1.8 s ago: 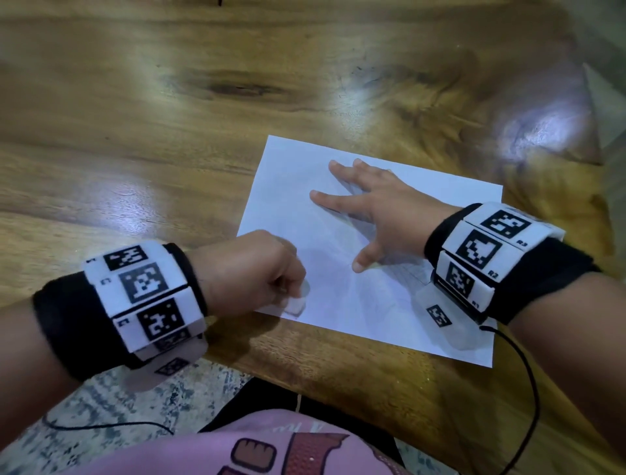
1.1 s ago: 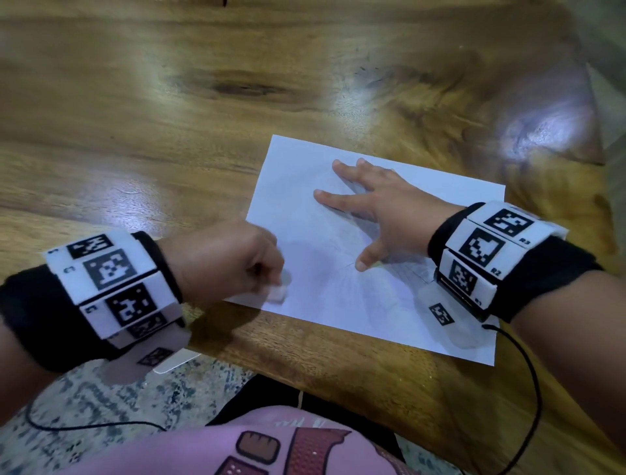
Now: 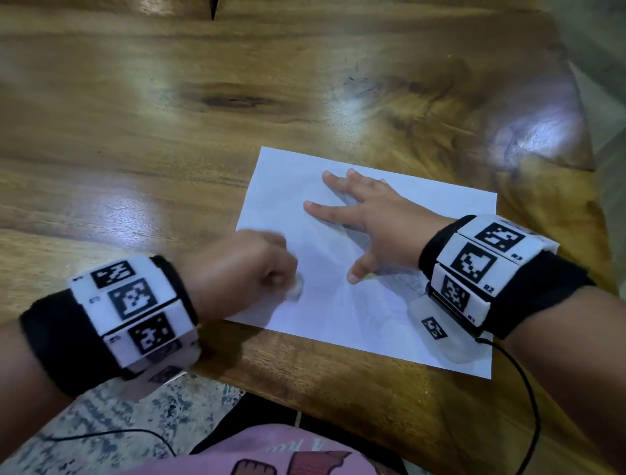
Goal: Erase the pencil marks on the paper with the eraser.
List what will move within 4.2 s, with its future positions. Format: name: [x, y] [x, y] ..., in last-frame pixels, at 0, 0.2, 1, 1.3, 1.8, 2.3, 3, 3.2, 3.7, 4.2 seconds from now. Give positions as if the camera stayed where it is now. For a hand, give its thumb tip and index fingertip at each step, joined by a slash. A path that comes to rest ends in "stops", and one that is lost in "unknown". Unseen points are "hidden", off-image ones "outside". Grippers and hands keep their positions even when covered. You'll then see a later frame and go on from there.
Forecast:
small white eraser: [294, 288] [309, 253] [331, 228] [332, 249] [324, 284] [345, 284] [348, 241] [338, 299] [325, 248] [353, 260]
left hand: [290, 287]/[275, 291] [318, 251]/[296, 254] [335, 224]/[330, 224] [335, 246]/[325, 249] [325, 285]/[309, 294] [349, 282]/[326, 288] [360, 232]/[344, 235] [347, 291]/[325, 300] [337, 253]/[322, 252] [365, 259]/[345, 258]
right hand: [346, 277]/[302, 198] [344, 279]/[301, 199] [344, 281]/[323, 175] [344, 282]/[323, 177] [360, 281]/[334, 184] [372, 289]/[350, 185] stops

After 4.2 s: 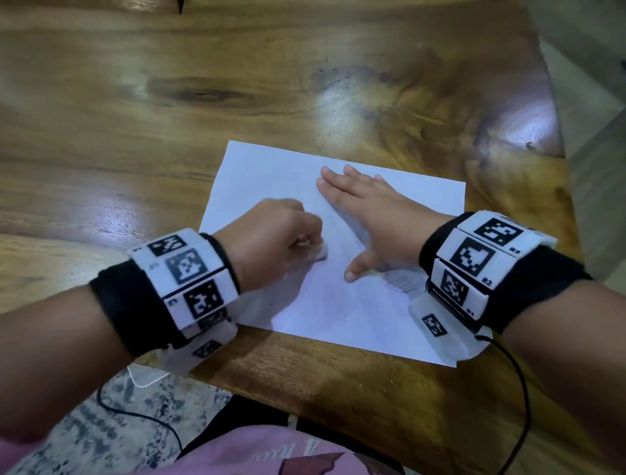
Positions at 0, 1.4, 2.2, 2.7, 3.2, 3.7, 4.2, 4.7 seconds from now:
small white eraser: [317, 252] [323, 286] [327, 253] [319, 269] [298, 303] [275, 315] [272, 301] [305, 308]
left hand: [329, 251]/[310, 250] [328, 278]/[315, 284] [338, 249]/[320, 256] [329, 266]/[303, 273] [313, 301]/[291, 305] [279, 306]/[267, 310] [267, 294]/[264, 303] [304, 301]/[297, 313]

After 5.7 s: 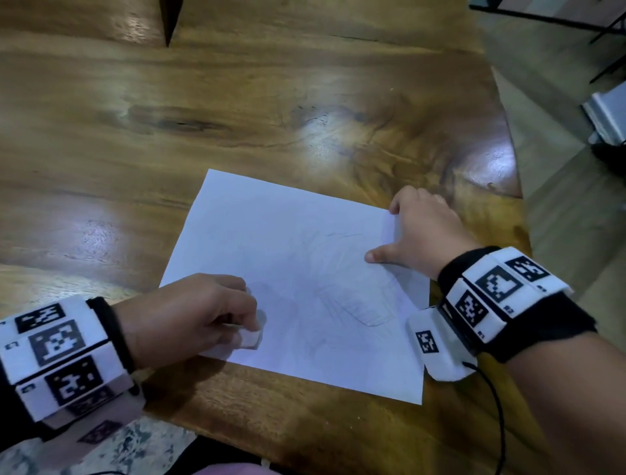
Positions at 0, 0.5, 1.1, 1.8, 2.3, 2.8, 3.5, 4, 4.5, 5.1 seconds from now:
small white eraser: [249, 337] [234, 318] [216, 312] [285, 217] [286, 254] [298, 249] [294, 259] [288, 214] [295, 232] [266, 324]
white paper sheet with pencil marks: [299, 280] [296, 276] [267, 299] [275, 292] stops
left hand: [245, 335]/[258, 327] [236, 317]/[265, 290] [213, 321]/[246, 301] [292, 210]/[291, 203] [299, 253]/[279, 254] [289, 238]/[298, 240] [297, 254]/[295, 250] [289, 209]/[288, 207] [305, 227]/[293, 224] [260, 310]/[246, 321]
right hand: [361, 253]/[391, 206] [376, 251]/[416, 212] [354, 253]/[373, 256] [318, 297]/[304, 215] [319, 298]/[313, 211] [318, 299]/[312, 211] stops

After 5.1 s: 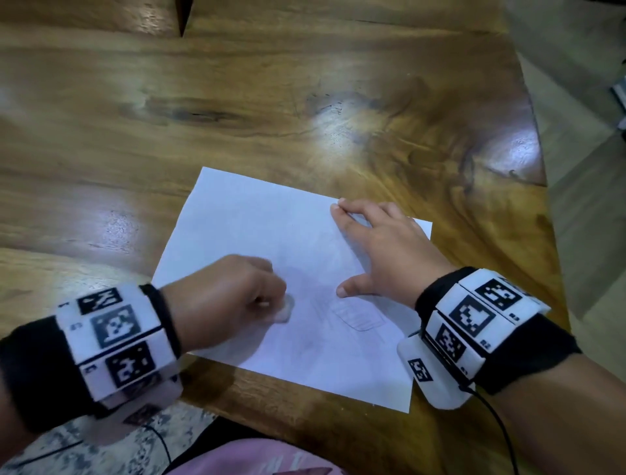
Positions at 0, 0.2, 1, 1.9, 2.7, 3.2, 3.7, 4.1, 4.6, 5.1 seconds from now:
small white eraser: [282, 310] [304, 246] [298, 292] [315, 320] [303, 325] [283, 348] [292, 331] [292, 358] [333, 209] [336, 222]
white paper sheet with pencil marks: [291, 282] [291, 282] [291, 282] [291, 282] [291, 282] [291, 282] [291, 282] [291, 282] [291, 282] [282, 299]
left hand: [276, 297]/[262, 307] [315, 249]/[303, 245] [302, 293]/[276, 301] [324, 321]/[307, 326] [309, 322]/[295, 327] [276, 351]/[271, 359] [286, 320]/[281, 330] [278, 367]/[282, 365] [340, 206]/[334, 200] [335, 217]/[339, 208]
right hand: [331, 290]/[328, 198] [331, 289]/[328, 198] [330, 291]/[328, 198] [332, 289]/[328, 199] [332, 289]/[328, 198] [332, 288]/[328, 199] [331, 288]/[328, 196] [344, 288]/[336, 199] [369, 298]/[362, 204] [360, 307]/[356, 210]

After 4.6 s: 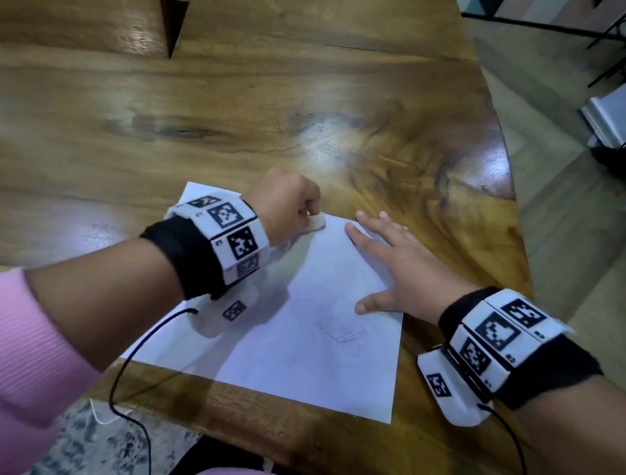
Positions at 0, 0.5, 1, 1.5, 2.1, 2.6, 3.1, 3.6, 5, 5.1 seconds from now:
small white eraser: [314, 222] [317, 235] [315, 241] [323, 235] [304, 279] [288, 290] [292, 273] [312, 240] [303, 324] [303, 323]
white paper sheet with pencil marks: [273, 296] [265, 312] [268, 302] stops
left hand: [321, 220]/[316, 214] [317, 230]/[320, 222] [323, 236]/[320, 225] [331, 232]/[327, 226] [312, 278]/[295, 279] [286, 285]/[278, 283] [297, 269]/[289, 267] [323, 240]/[314, 234] [300, 319]/[287, 321] [294, 315]/[287, 321]
right hand: [350, 309]/[343, 217] [341, 319]/[337, 224] [325, 317]/[347, 221] [324, 330]/[348, 223] [322, 330]/[346, 223] [322, 331]/[346, 223] [328, 334]/[342, 224] [348, 350]/[341, 236] stops

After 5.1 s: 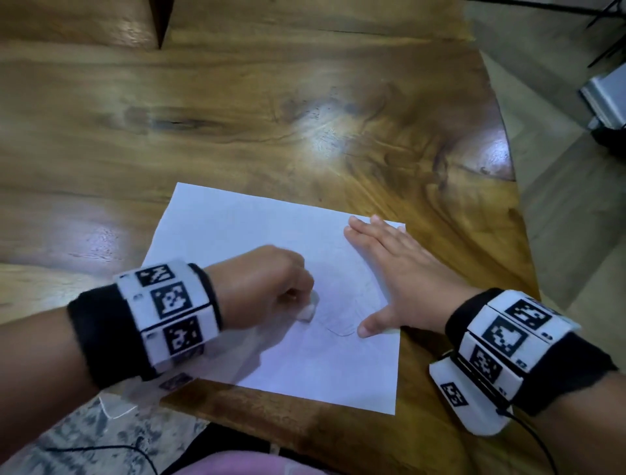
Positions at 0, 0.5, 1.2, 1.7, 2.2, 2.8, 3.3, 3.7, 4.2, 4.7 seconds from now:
small white eraser: [305, 310] [304, 275] [274, 310] [308, 297] [327, 282] [324, 277] [310, 344] [311, 360] [296, 363] [297, 349]
left hand: [296, 303]/[289, 309] [309, 280]/[297, 275] [278, 310]/[258, 308] [316, 298]/[296, 297] [321, 284]/[311, 286] [320, 273]/[312, 276] [304, 341]/[289, 345] [305, 354]/[295, 357] [296, 340]/[292, 347] [301, 348]/[289, 350]

